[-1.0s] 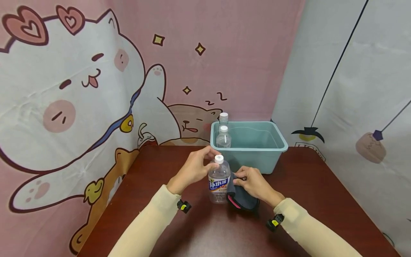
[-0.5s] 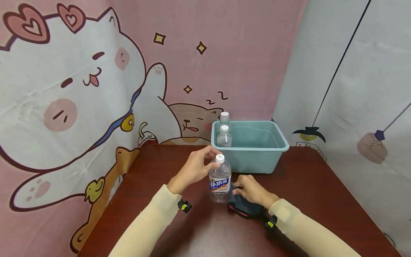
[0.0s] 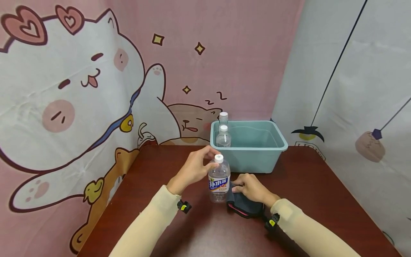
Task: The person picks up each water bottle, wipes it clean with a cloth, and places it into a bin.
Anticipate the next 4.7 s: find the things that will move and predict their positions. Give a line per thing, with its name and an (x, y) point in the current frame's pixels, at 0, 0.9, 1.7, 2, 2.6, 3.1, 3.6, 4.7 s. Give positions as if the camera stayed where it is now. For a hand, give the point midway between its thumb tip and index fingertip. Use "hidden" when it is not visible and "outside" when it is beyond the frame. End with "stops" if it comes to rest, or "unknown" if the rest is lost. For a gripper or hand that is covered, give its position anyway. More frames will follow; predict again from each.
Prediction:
dark gray cloth: (244, 201) (239, 176) (239, 178) (241, 181) (244, 200) (245, 203) (244, 200) (239, 177)
right hand: (235, 187) (230, 160) (232, 161) (235, 165) (235, 187) (235, 191) (235, 187) (229, 160)

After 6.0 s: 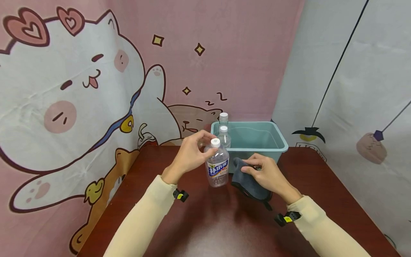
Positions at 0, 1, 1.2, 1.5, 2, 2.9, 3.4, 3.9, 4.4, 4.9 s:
clear water bottle with blue label: (217, 165) (234, 127) (240, 125) (243, 129) (241, 138) (240, 143) stops
dark gray cloth: (249, 182) (259, 186) (258, 187) (258, 187) (259, 187) (261, 187) (268, 185) (281, 184) (300, 183) (298, 185)
left hand: (221, 145) (231, 105) (239, 104) (247, 109) (247, 121) (245, 130) (243, 127) (226, 128) (201, 136) (190, 147)
right hand: (245, 166) (254, 170) (253, 171) (252, 171) (253, 171) (255, 171) (264, 168) (279, 167) (304, 167) (307, 174)

